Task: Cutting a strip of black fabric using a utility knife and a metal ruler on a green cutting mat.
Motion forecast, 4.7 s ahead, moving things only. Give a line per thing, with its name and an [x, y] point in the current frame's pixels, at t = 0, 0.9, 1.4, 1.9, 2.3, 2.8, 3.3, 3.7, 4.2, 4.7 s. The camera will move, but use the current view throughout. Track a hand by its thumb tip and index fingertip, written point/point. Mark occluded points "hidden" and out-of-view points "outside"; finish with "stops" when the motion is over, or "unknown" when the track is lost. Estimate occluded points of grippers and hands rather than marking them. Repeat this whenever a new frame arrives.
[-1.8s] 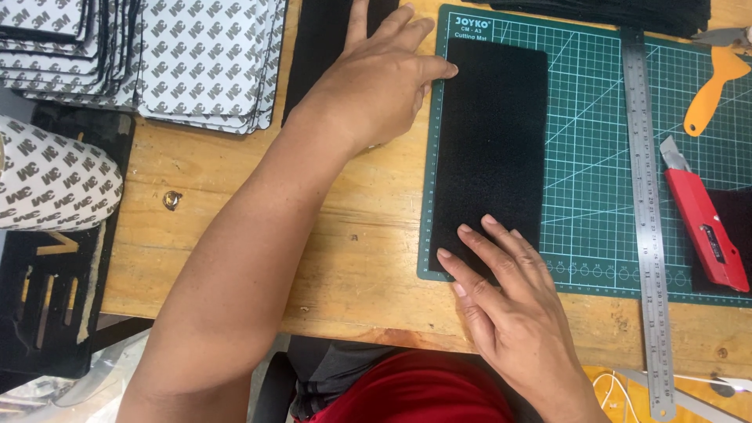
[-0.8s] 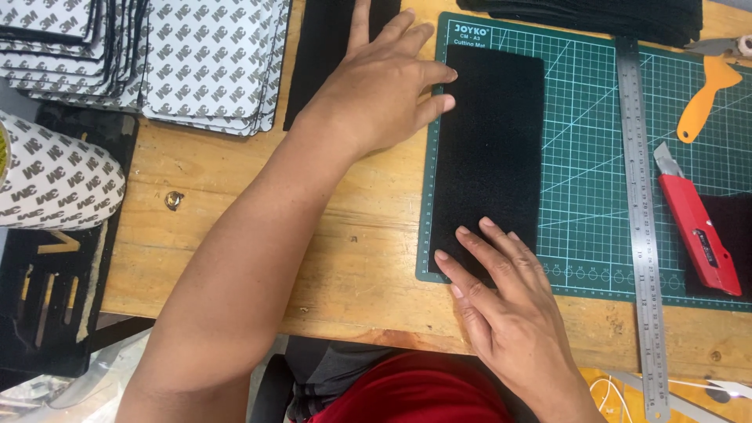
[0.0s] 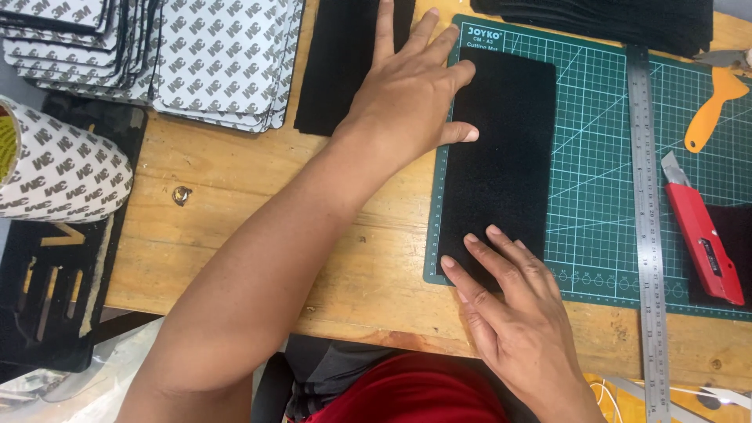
left hand: [474, 136]/[464, 82] [473, 139]/[463, 85] [444, 86]/[466, 82] [465, 125]/[462, 84] [464, 124]/[464, 79] [467, 109]/[465, 75] [507, 141]/[485, 72] [522, 146]/[481, 70] [511, 141]/[511, 83] [508, 134]/[511, 87]
right hand: [469, 295]/[444, 263] [468, 294]/[442, 262] [467, 295]/[445, 262] [472, 294]/[445, 262] [469, 295]/[446, 262] [467, 295]/[446, 262] [473, 297]/[446, 263] [457, 313]/[451, 268] [465, 321]/[455, 276] [472, 322]/[457, 282]

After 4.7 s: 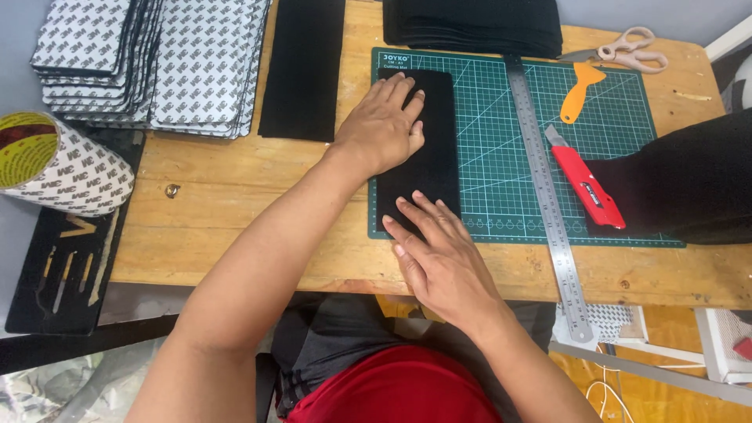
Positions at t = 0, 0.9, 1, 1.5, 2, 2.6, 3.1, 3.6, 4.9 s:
long metal ruler: [544, 187] [544, 187] [544, 187] [544, 187] [544, 187] [544, 187] [544, 187] [538, 188] [472, 198]
right hand: [397, 249]/[383, 222] [406, 249]/[394, 222] [406, 249]/[394, 222] [407, 248]/[397, 213] [439, 257]/[436, 219] [427, 235]/[427, 198] [451, 260]/[468, 209] [555, 312]/[592, 271] [485, 324]/[500, 278]

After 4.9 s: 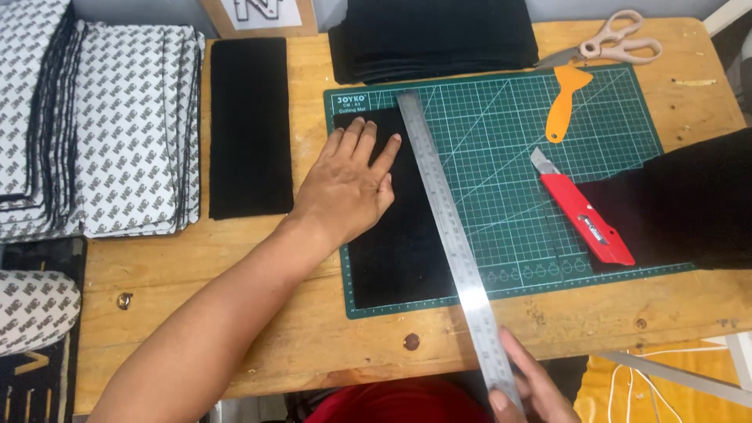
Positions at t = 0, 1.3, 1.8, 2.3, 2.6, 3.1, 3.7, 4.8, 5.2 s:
long metal ruler: [456, 248] [481, 241] [498, 246] [523, 227] stops
left hand: [391, 180]/[396, 137] [390, 179]/[394, 135] [389, 180]/[394, 136] [387, 181]/[394, 139] [388, 181]/[394, 137] [389, 177]/[393, 134] [354, 157]/[369, 137] [354, 158]/[344, 118] [355, 157]/[344, 117]
right hand: [488, 397]/[499, 334] [362, 352]/[368, 289] [466, 358]/[479, 304] [469, 346]/[476, 298] [383, 325]/[372, 280] [377, 326]/[349, 286] [374, 327]/[346, 288] stops

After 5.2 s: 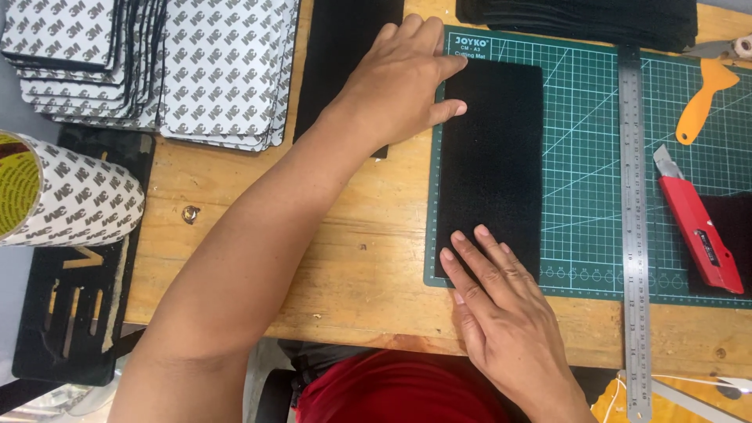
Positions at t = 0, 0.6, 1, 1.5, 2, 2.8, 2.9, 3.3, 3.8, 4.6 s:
left hand: [465, 111]/[464, 62] [463, 110]/[464, 59] [462, 111]/[464, 58] [462, 112]/[463, 59] [462, 111]/[462, 60] [464, 110]/[463, 61] [464, 110]/[463, 61] [465, 110]/[462, 60] [464, 111]/[462, 59] [460, 109]/[469, 37]

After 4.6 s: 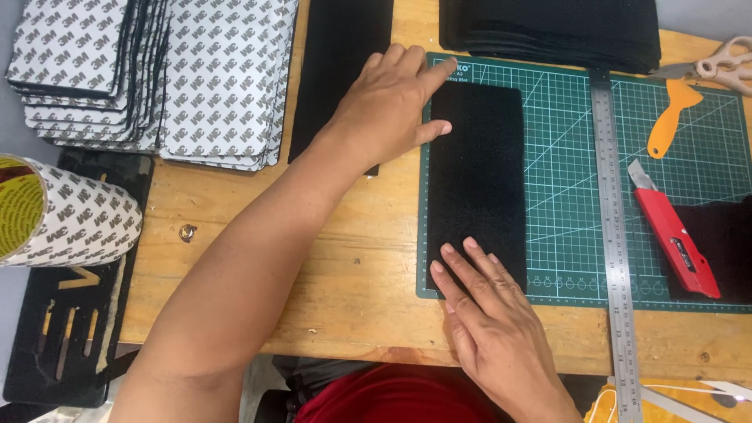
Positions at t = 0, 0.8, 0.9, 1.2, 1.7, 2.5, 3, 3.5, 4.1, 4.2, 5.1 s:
left hand: [446, 128]/[451, 62] [448, 129]/[447, 85] [449, 130]/[447, 85] [450, 128]/[446, 85] [451, 126]/[446, 85] [461, 127]/[445, 83] [459, 128]/[444, 83] [459, 129]/[443, 82] [460, 129]/[444, 83] [460, 128]/[444, 83] [463, 129]/[462, 87]

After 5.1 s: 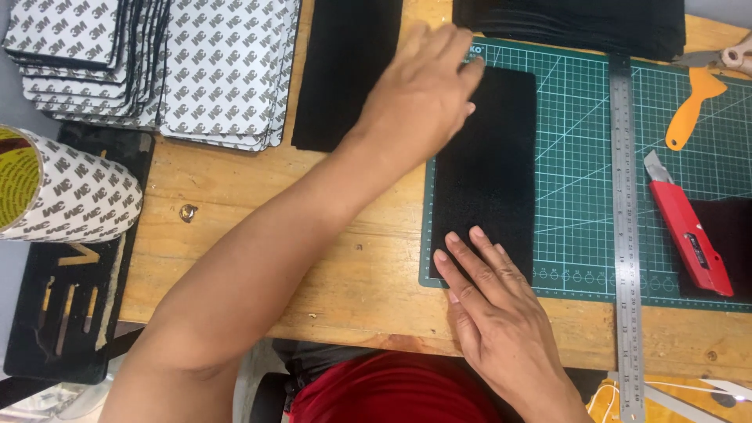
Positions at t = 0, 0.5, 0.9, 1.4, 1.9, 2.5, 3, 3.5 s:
left hand: [472, 113]/[473, 68] [516, 180]/[498, 122] [511, 185]/[498, 120] stops
right hand: [455, 297]/[437, 254] [456, 299]/[439, 253] [458, 299]/[439, 254] [517, 300]/[506, 266] [546, 304]/[520, 268] [528, 295]/[499, 255] [528, 308]/[501, 273] [529, 308]/[498, 279]

